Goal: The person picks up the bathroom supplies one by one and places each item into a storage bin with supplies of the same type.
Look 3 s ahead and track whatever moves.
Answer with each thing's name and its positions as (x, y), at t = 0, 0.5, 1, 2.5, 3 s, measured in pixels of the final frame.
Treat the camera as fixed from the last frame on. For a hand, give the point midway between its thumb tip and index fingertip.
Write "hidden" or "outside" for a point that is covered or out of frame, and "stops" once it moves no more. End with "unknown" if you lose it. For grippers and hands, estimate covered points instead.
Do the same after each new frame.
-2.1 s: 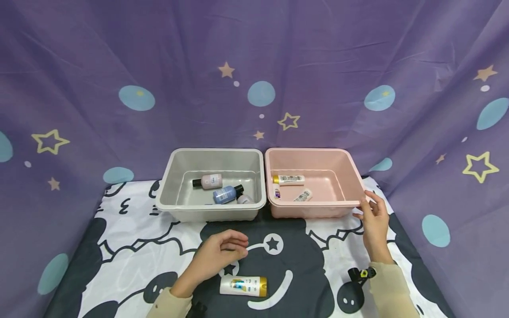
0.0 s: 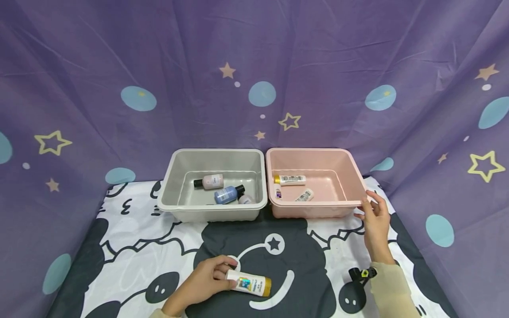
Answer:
white shampoo bottle with gold cap: (249, 284) (256, 269) (268, 225) (318, 155) (309, 166)
left hand: (232, 274) (236, 258) (245, 218) (303, 147) (303, 154)

